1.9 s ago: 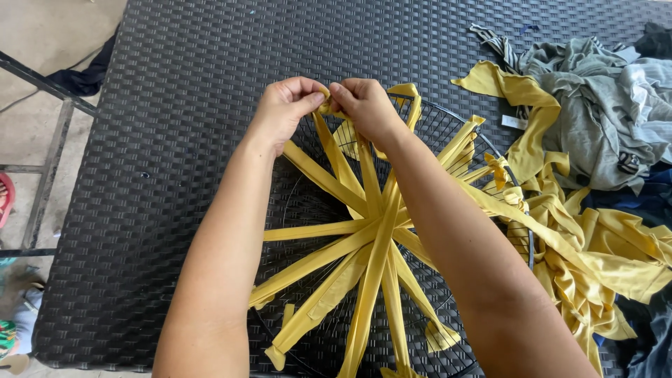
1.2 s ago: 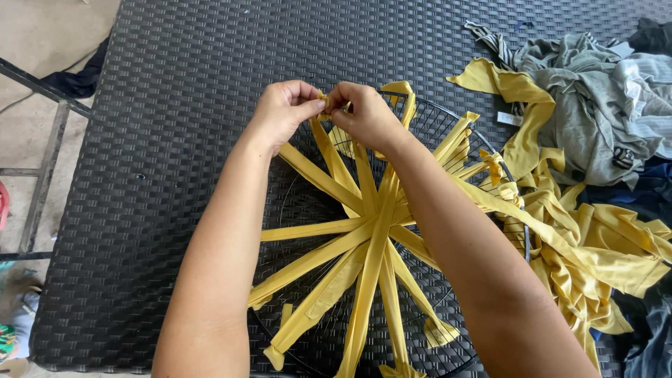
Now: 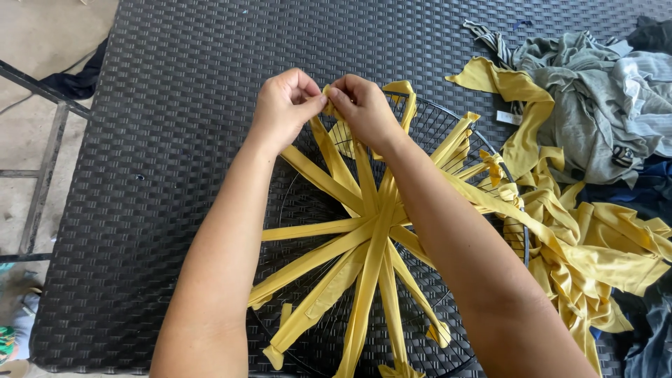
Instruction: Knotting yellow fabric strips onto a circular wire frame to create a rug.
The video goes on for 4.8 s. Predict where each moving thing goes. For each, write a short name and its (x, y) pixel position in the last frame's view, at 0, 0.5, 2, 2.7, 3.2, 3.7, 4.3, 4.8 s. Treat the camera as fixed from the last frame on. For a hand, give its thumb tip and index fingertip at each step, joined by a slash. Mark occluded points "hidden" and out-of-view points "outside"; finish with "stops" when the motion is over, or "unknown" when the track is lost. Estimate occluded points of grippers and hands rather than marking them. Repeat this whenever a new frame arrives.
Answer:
round wire frame with yellow spokes: (378, 223) (378, 223) (378, 223) (378, 223) (378, 223) (378, 223) (378, 223) (392, 220)
left hand: (324, 96)/(318, 95) (323, 104)/(323, 99) (320, 105)/(323, 107) (324, 113)/(330, 118) (324, 106)/(327, 107) (313, 99)/(316, 101) (302, 113)/(299, 80) (282, 128)/(284, 109)
right hand: (328, 93)/(329, 96) (329, 107)/(337, 103) (335, 110)/(337, 104) (335, 111)/(338, 110) (329, 118)/(336, 114) (333, 122)/(341, 122) (437, 220)/(445, 219) (429, 320)/(432, 313)

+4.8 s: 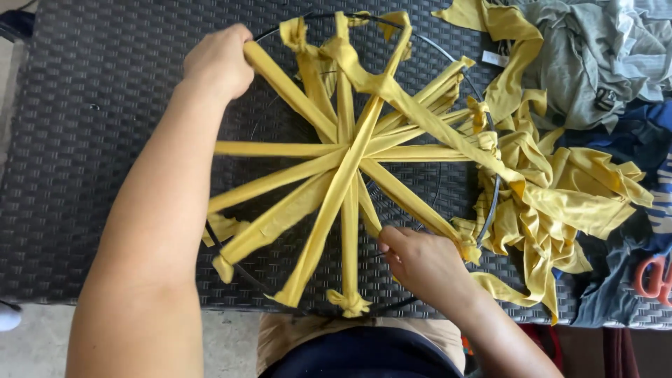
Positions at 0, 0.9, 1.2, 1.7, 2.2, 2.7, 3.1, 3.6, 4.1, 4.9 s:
round wire frame with yellow spokes: (354, 155) (346, 150) (357, 146) (347, 145) (349, 143) (353, 143) (351, 130) (353, 123) (354, 123) (349, 100)
long knotted yellow fabric strip: (457, 142) (457, 142) (457, 142) (461, 127) (391, 154) (366, 179) (362, 167) (366, 169) (369, 165) (353, 146)
left hand: (243, 60)/(246, 40) (396, 316)/(385, 310) (400, 332)/(395, 324) (404, 339)/(400, 337) (412, 354)/(412, 355) (404, 352)/(405, 351) (398, 355)/(395, 351) (401, 377)/(398, 372) (367, 288)/(386, 297) (353, 268)/(356, 265)
right hand: (386, 253)/(390, 246) (394, 283)/(387, 273) (406, 286)/(396, 278) (521, 174)/(525, 175) (442, 238)/(442, 206) (407, 335)/(411, 328) (388, 297)/(388, 299) (378, 292)/(367, 277) (381, 296)/(389, 283) (369, 297)/(380, 285)

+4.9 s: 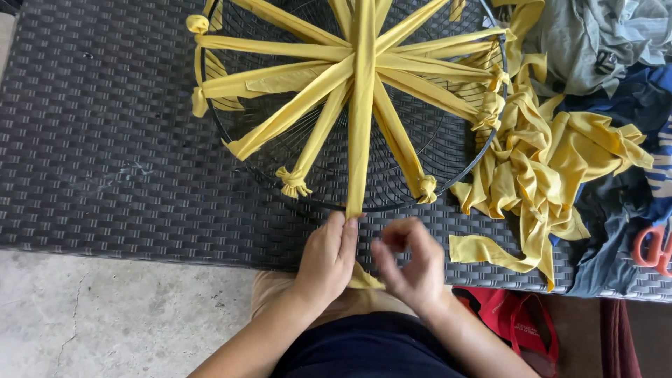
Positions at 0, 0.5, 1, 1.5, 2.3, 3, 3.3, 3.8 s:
round wire frame with yellow spokes: (361, 57) (357, 69) (360, 72) (359, 70) (353, 73) (351, 76) (347, 72) (358, 74)
long knotted yellow fabric strip: (360, 116) (355, 120) (362, 125) (360, 127) (342, 125) (341, 124) (337, 121) (354, 126)
left hand: (356, 220)/(359, 221) (352, 237)/(361, 243) (369, 233)/(366, 230) (363, 232)/(360, 242) (333, 224)/(345, 231) (336, 230)/(334, 236) (344, 239)/(347, 236) (358, 247)/(337, 225)
right hand: (371, 247)/(382, 234) (358, 224)/(367, 221) (368, 261)/(371, 260) (364, 253)/(353, 258) (365, 237)/(369, 240) (348, 232)/(352, 227) (351, 241)/(364, 240) (342, 289)/(347, 279)

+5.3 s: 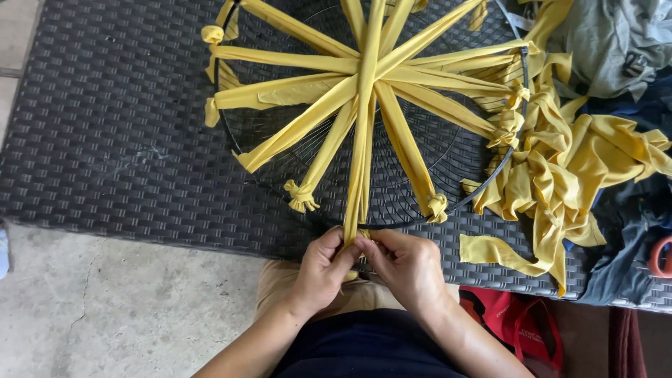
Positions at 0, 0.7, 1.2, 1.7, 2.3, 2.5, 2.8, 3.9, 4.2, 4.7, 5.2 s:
round wire frame with yellow spokes: (368, 68) (370, 71) (367, 76) (369, 85) (374, 85) (376, 85) (373, 88) (372, 93) (376, 95) (375, 93) (377, 88)
long knotted yellow fabric strip: (362, 124) (367, 126) (365, 129) (370, 137) stops
left hand: (359, 244)/(365, 243) (370, 243)/(369, 236) (366, 246)/(364, 243) (369, 251)/(361, 255) (369, 257)/(369, 256) (367, 253)/(363, 258) (382, 255)/(369, 258) (378, 257)/(369, 260) (380, 262)/(360, 267) (367, 254)/(356, 262) (367, 247)/(350, 256)
right hand: (361, 241)/(365, 237) (380, 249)/(378, 240) (422, 296)/(409, 292) (374, 260)/(381, 240) (399, 270)/(401, 261) (394, 271)/(397, 262) (397, 276)/(401, 271) (409, 271)/(410, 268) (415, 270)/(416, 267) (430, 262)/(431, 261) (412, 268)/(413, 264)

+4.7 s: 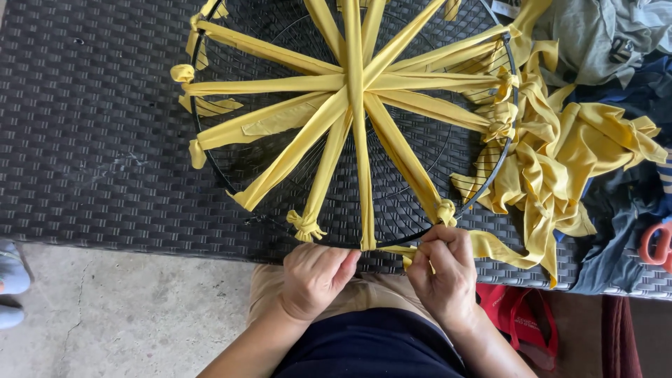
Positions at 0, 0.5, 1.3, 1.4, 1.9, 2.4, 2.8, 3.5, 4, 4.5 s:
round wire frame with yellow spokes: (355, 84) (357, 79) (360, 71) (358, 74) stops
long knotted yellow fabric strip: (359, 134) (357, 131) (358, 127) (357, 128) (338, 135) (337, 131) (344, 130) (350, 132) (358, 131) (361, 130)
left hand: (356, 250)/(344, 259) (354, 243)/(338, 254) (346, 251)/(359, 256) (352, 252)/(366, 247) (349, 260)/(350, 253) (329, 255)/(336, 260) (336, 260)/(340, 259) (346, 255)/(355, 269) (361, 261)/(364, 263) (374, 269)/(370, 263)
right hand: (419, 254)/(420, 254) (401, 262)/(402, 257) (384, 265)/(389, 263) (376, 279)/(379, 272) (346, 276)/(330, 242) (345, 259)/(335, 243) (347, 261)/(342, 243) (363, 268)/(360, 251) (380, 270)/(383, 259) (390, 275)/(399, 268)

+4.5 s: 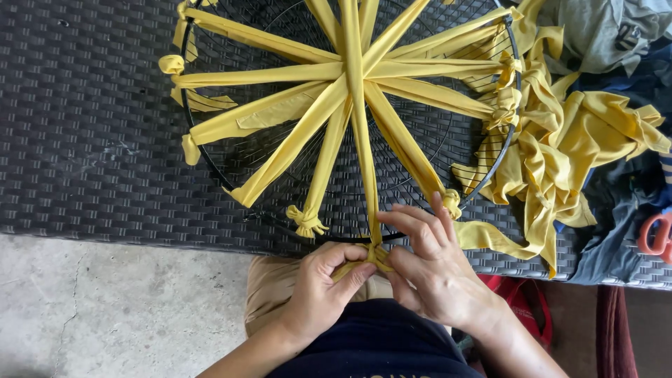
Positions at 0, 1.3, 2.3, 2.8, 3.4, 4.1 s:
round wire frame with yellow spokes: (353, 71) (360, 82) (354, 92) (356, 128) (367, 134) (357, 127)
left hand: (373, 267)/(370, 260) (363, 252)/(338, 217) (236, 96)/(249, 87) (265, 179)/(272, 172) (383, 171)/(394, 112) (393, 159)/(384, 97)
right hand: (390, 273)/(399, 266) (440, 240)/(456, 217) (478, 210)/(476, 196) (499, 184)/(506, 180) (480, 193)/(486, 178) (618, 149)/(647, 126)

